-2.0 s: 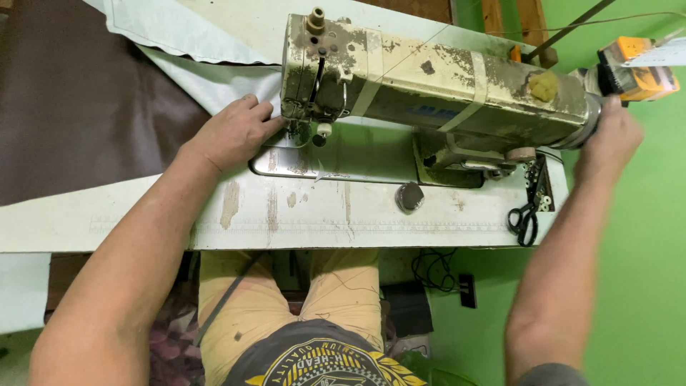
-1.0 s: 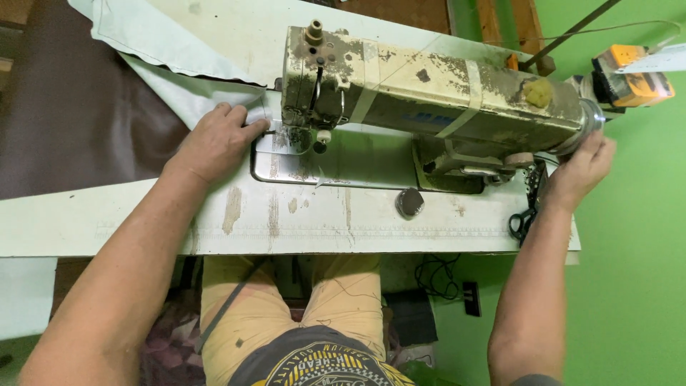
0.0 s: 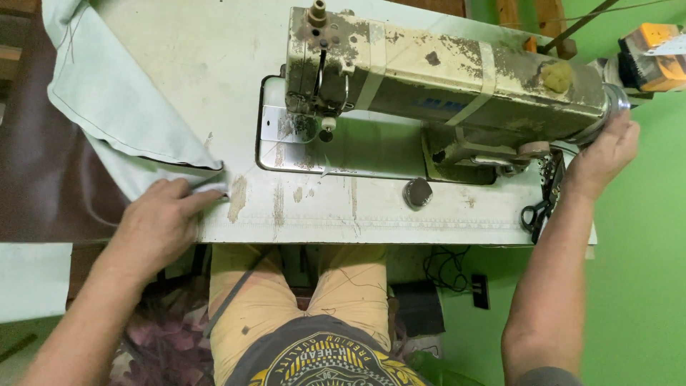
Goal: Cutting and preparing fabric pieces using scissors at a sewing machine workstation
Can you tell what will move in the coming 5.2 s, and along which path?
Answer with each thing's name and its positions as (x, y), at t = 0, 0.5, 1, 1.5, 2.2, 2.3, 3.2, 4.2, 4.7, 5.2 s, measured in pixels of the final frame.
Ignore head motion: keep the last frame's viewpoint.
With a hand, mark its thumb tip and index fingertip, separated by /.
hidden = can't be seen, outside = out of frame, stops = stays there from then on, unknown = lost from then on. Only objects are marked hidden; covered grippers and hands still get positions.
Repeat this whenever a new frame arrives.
brown and white faux leather piece: (84, 134) (88, 150) (83, 151) (78, 153) (116, 175) (121, 177) (153, 210) (173, 226) (389, 296) (362, 228)
black scissors: (541, 204) (541, 205) (540, 229) (299, 242) (423, 259) (500, 251) (560, 194) (553, 201) stops
round metal magnet: (417, 193) (417, 193) (417, 193) (417, 193) (417, 193) (417, 193) (417, 193) (490, 197) stops
left hand: (192, 216)/(220, 193) (229, 211)/(233, 208) (224, 211)/(229, 209) (233, 210)/(233, 206) (303, 297)/(300, 277) (245, 248)/(263, 229) (205, 207)/(202, 211) (292, 275)/(306, 272) (362, 270)/(377, 279) (305, 185)/(289, 177)
right hand: (626, 115)/(605, 125) (533, 222)/(546, 218) (511, 259)/(532, 231) (318, 272)/(315, 245) (436, 308)/(428, 263) (488, 301)/(497, 265) (538, 211)/(557, 213) (471, 195)/(490, 181) (592, 241)/(592, 228) (336, 151)/(346, 145)

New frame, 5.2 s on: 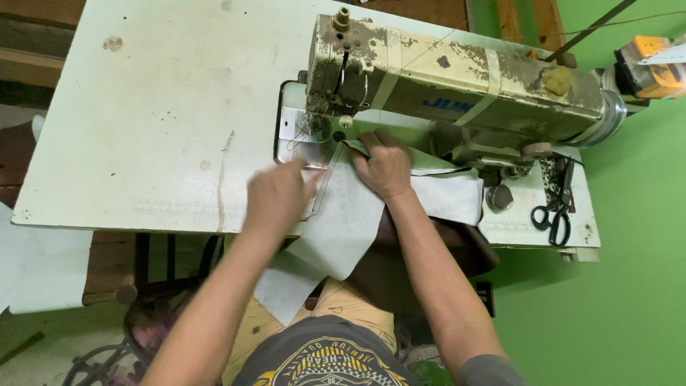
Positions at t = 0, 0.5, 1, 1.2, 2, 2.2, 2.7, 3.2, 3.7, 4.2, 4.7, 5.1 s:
brown and white faux leather piece: (375, 220) (380, 216) (380, 215) (379, 213) (378, 206) (374, 199) (367, 184) (370, 183) (372, 178) (377, 182) (382, 174) (375, 185)
left hand: (323, 177)/(308, 170) (307, 155)/(306, 156) (320, 142)/(306, 127) (315, 141)/(314, 144) (293, 101)/(285, 112) (293, 118)/(291, 117) (344, 193)/(332, 162) (355, 182)/(336, 150) (353, 184)/(336, 152) (353, 185)/(336, 156) (334, 233)/(325, 205) (313, 233)/(302, 204)
right hand: (351, 148)/(360, 143) (347, 145)/(355, 134) (342, 142)/(354, 134) (342, 143)/(355, 136) (341, 139)/(352, 130) (342, 137)/(352, 137) (333, 133)/(347, 139) (340, 141)/(350, 143) (341, 116)/(347, 116) (356, 133)/(359, 127) (374, 259)/(371, 269) (357, 250)/(350, 236)

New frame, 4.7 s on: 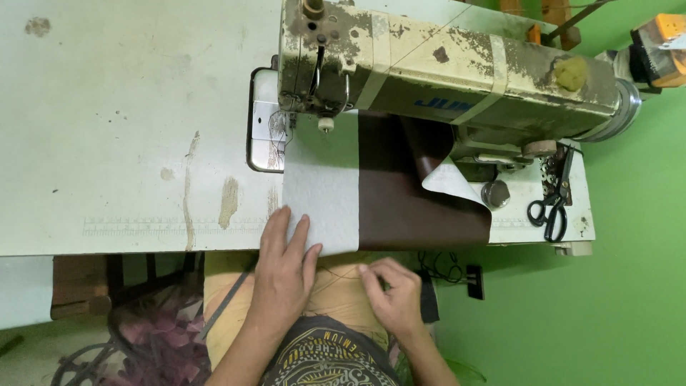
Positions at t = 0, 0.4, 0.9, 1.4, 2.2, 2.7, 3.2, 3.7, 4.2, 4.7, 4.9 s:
brown and white faux leather piece: (370, 184) (364, 189) (368, 207) (368, 204) (372, 206) (375, 204) (375, 202) (373, 200) (372, 197) (367, 190) (365, 186)
left hand: (318, 248)/(307, 218) (295, 248)/(281, 218) (280, 263)/(273, 230) (282, 261)/(315, 227) (298, 223)/(314, 217) (303, 223)/(318, 214) (300, 216)/(317, 208) (293, 206)/(317, 196) (288, 193)/(315, 184) (289, 178)/(317, 170) (291, 172)/(316, 167)
right hand: (363, 269)/(360, 278) (345, 256)/(337, 239) (340, 272)/(334, 261) (335, 277)/(328, 259) (386, 311)/(380, 303) (633, 77)/(627, 99) (622, 127)/(604, 126) (622, 125)/(606, 122) (619, 128)/(605, 123) (617, 128)/(615, 116) (617, 126)/(605, 119)

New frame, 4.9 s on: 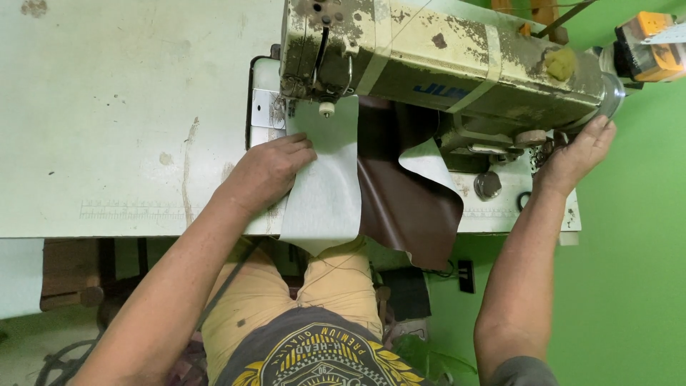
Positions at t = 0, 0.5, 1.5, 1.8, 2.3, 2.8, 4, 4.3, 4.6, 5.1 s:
left hand: (287, 160)/(313, 155) (289, 147)/(313, 143) (307, 174)/(312, 162) (303, 171)/(308, 158) (317, 189)/(323, 175) (314, 188)/(322, 177) (305, 190)/(319, 165) (299, 185)/(316, 158) (291, 175)/(316, 153) (288, 160)/(315, 146)
right hand: (602, 119)/(590, 113) (602, 121)/(595, 109) (421, 185)/(441, 182) (390, 186)/(391, 173) (388, 183)/(390, 179) (382, 186)/(385, 188) (383, 189)/(388, 187) (606, 114)/(622, 115) (616, 71)/(615, 67) (613, 76)/(616, 72)

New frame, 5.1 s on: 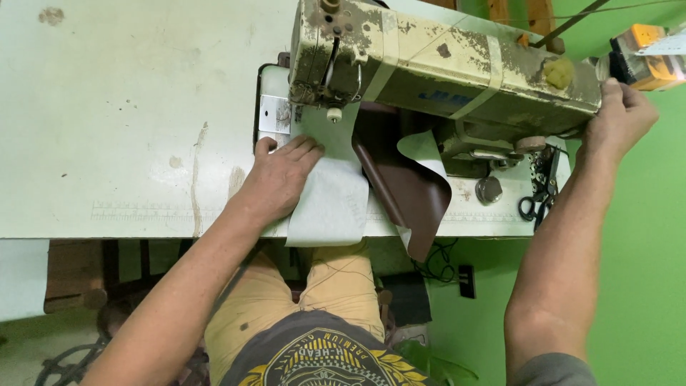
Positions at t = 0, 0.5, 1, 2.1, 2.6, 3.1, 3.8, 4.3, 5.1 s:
left hand: (296, 165)/(322, 151) (298, 162)/(322, 142) (301, 157)/(323, 139) (297, 159)/(323, 138) (295, 168)/(326, 145) (313, 166)/(325, 144) (322, 188)/(335, 162) (306, 205)/(336, 169) (316, 206)/(334, 172)
right hand: (610, 85)/(614, 81) (610, 84)/(608, 83) (612, 116)/(598, 105) (612, 119)/(593, 117) (559, 153)/(598, 138) (390, 192)/(377, 182) (346, 245)/(348, 247) (356, 239)/(356, 248) (355, 237)/(357, 242)

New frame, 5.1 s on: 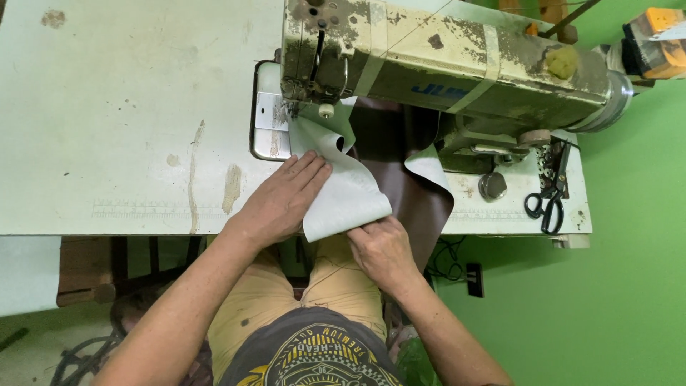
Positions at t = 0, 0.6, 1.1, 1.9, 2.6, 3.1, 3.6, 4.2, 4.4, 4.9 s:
brown and white faux leather piece: (370, 174) (370, 176) (372, 175) (367, 170) (365, 167) (364, 165) (364, 160) (361, 163) stops
left hand: (312, 202)/(329, 168) (301, 187)/(328, 166) (306, 186)/(330, 160) (291, 168)/(322, 141) (296, 174)/(318, 149) (301, 167)/(315, 146) (297, 161)/(312, 138) (309, 170)/(318, 149) (337, 190)/(336, 157) (332, 203)/(331, 166)
right hand: (351, 234)/(353, 239) (629, 81)/(615, 85) (608, 126)/(596, 126) (617, 111)/(606, 112) (613, 114)/(602, 114) (616, 113)/(606, 107) (619, 111)/(612, 103) (399, 227)/(421, 197) (369, 242)/(362, 217) (365, 253)/(350, 233)

